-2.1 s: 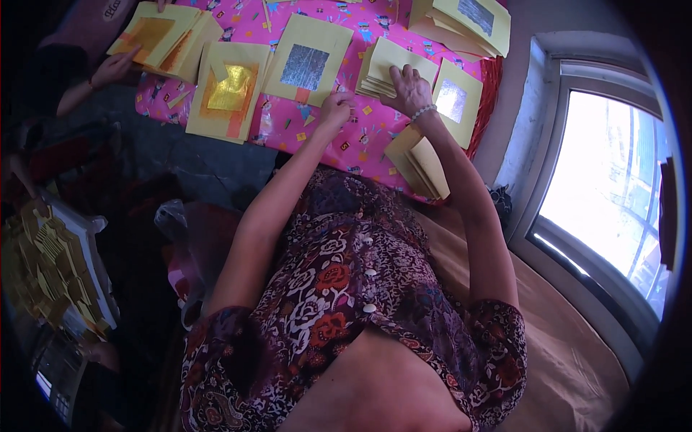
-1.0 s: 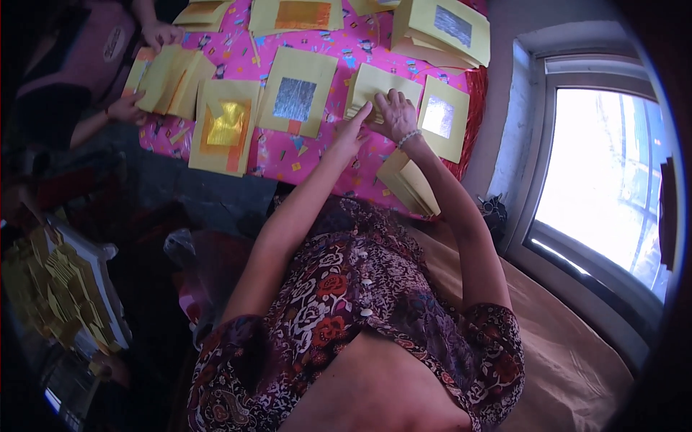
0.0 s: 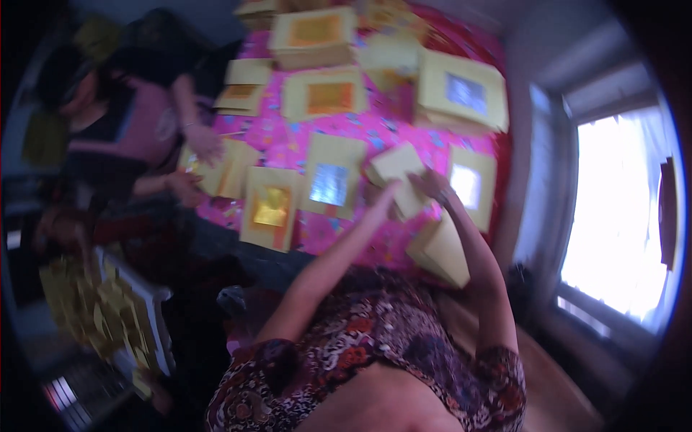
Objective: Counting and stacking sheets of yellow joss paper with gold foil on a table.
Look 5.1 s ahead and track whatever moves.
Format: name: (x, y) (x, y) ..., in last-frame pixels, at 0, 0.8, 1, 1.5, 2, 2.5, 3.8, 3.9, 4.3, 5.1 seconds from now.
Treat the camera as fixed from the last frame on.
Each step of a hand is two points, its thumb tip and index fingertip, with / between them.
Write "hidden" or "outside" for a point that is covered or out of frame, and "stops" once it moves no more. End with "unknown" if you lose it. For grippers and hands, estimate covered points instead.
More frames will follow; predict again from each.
stack of folded yellow joss paper: (400, 178) (414, 193) (415, 196) (412, 198) (410, 200) (411, 204) (392, 201) (391, 202) (391, 203) (407, 209)
left hand: (402, 179)/(384, 177) (413, 192)/(379, 175) (410, 192)/(381, 176) (410, 198)/(381, 176) (404, 195)/(382, 182) (408, 198)/(381, 167) (395, 193)/(396, 182) (394, 194)/(396, 180) (394, 193)/(400, 163) (428, 203)/(436, 186)
right hand: (407, 177)/(423, 178) (426, 182)/(424, 177) (423, 186)/(423, 181) (419, 190)/(426, 179) (414, 197)/(417, 200) (421, 207)/(430, 209) (384, 215)/(380, 215) (382, 216)/(378, 216) (380, 217)/(377, 221) (445, 271)/(453, 261)

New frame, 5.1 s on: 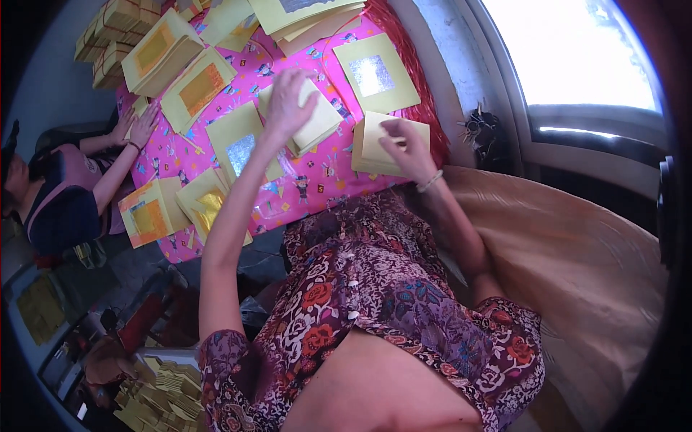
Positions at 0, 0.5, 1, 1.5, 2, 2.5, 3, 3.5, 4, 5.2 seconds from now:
thick stack of folded yellow joss paper: (389, 145) (383, 146) (385, 145) (389, 129) (381, 156) (353, 176) (354, 175) (353, 173) (355, 173) (385, 160)
left hand: (318, 98)/(314, 79) (375, 158)/(365, 158) (378, 149)/(375, 153) (390, 128)/(384, 142) (381, 174)/(350, 125) (352, 191)/(328, 155) (353, 193)/(330, 155) (355, 192)/(331, 156) (353, 190)/(330, 156) (383, 182)/(356, 136)
right hand: (381, 143)/(383, 128) (393, 161)/(395, 129) (394, 164)/(396, 129) (402, 156)/(404, 125) (404, 172)/(397, 132) (364, 190)/(363, 149) (363, 194)/(363, 151) (363, 193)/(361, 155) (364, 187)/(361, 157) (389, 181)/(402, 147)

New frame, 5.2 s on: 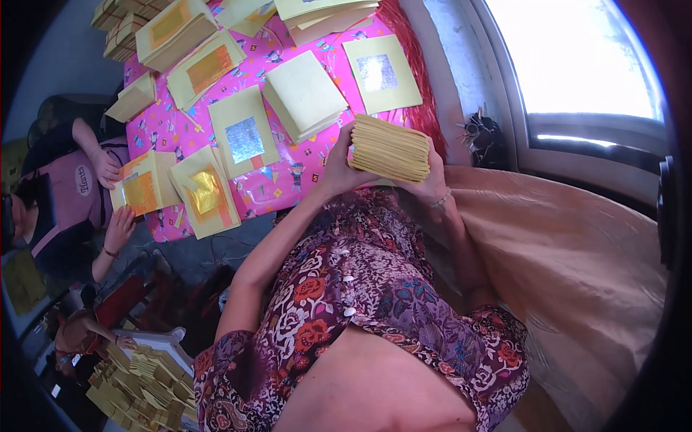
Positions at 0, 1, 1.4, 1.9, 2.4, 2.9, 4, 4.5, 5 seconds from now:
thick stack of folded yellow joss paper: (389, 149) (262, 191) (260, 186) (263, 182) (245, 193) (228, 205) stops
folded yellow joss paper packet: hidden hidden hidden hidden hidden (236, 115) (224, 93) (224, 88) (223, 87)
left hand: (384, 173)/(362, 125) (269, 188)/(253, 180) (273, 183)/(256, 180) (279, 176)/(264, 175) (266, 189)/(234, 187) (196, 133)/(235, 117) (178, 95)/(203, 76) stops
right hand: (391, 173)/(406, 140) (275, 191)/(279, 165) (280, 183)/(285, 153) (289, 174)/(290, 154) (283, 174)/(287, 164) (269, 107)/(264, 99) (269, 133)/(250, 72) (267, 119)/(253, 81) (268, 99)/(254, 80)

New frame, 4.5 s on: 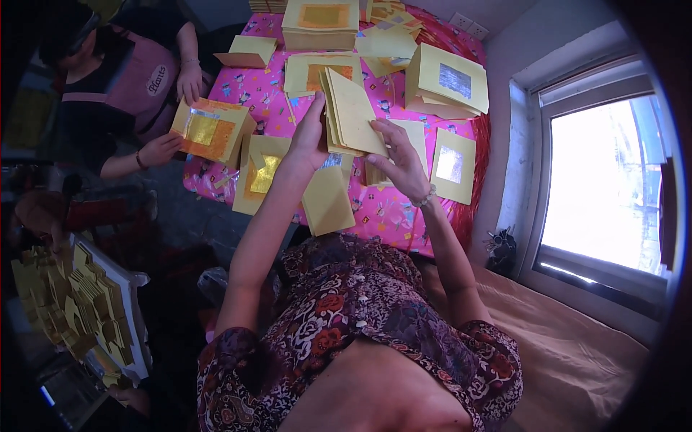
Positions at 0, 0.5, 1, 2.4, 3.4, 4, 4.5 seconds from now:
folded yellow joss paper packet: (351, 113) (351, 112) (379, 104) (311, 157) (337, 180) (264, 194) (267, 191)
left hand: (318, 90)/(342, 92) (318, 87)/(342, 89) (339, 104)/(346, 92) (293, 146)/(272, 119) (325, 185)/(318, 170) (257, 195)/(252, 181) (259, 190)/(245, 181)
right hand: (369, 159)/(376, 124) (380, 145)/(377, 124) (409, 131)/(401, 115) (340, 148)/(334, 143) (348, 177)/(358, 162) (343, 192)/(351, 180) (344, 203)/(356, 190)

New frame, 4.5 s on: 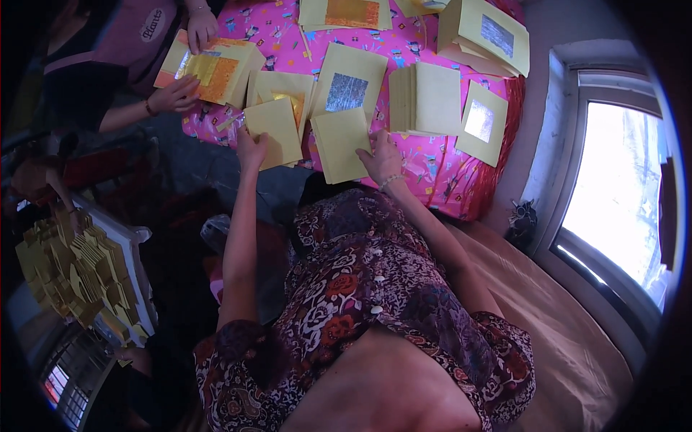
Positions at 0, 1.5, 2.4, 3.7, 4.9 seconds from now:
thick stack of folded yellow joss paper: (343, 145) (351, 165) stops
small bundle of folded yellow joss paper: hidden (386, 120) (375, 116) (403, 107) (413, 100)
left hand: (264, 133)/(249, 123) (374, 122)/(367, 99) (347, 121)/(337, 103) (352, 77)/(372, 81) (393, 64)/(407, 82)
right hand: (361, 151)/(375, 137) (409, 135)/(411, 112) (431, 125)/(430, 105) (421, 121)/(409, 114) (431, 114)/(399, 105)

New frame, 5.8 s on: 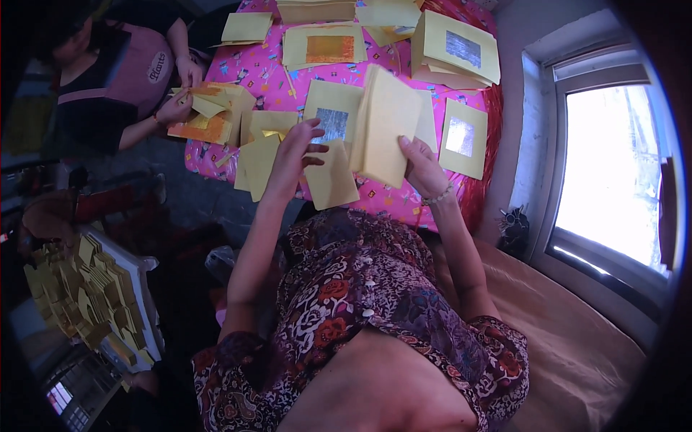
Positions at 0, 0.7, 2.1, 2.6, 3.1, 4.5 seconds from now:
small bundle of folded yellow joss paper: (387, 125) hidden (390, 152) (379, 162) hidden hidden
folded yellow joss paper packet: hidden (291, 208) (316, 182) (328, 175) hidden hidden
left hand: (312, 131)/(321, 123) (285, 212)/(284, 202) (310, 186)/(309, 174) (327, 177)/(324, 167) (299, 166)/(315, 161) (323, 174)/(319, 167)
right hand: (401, 139)/(384, 139) (346, 178)/(361, 165) (404, 160)/(394, 150) (395, 169)/(387, 161) (349, 175)/(358, 170) (360, 166)/(361, 164)

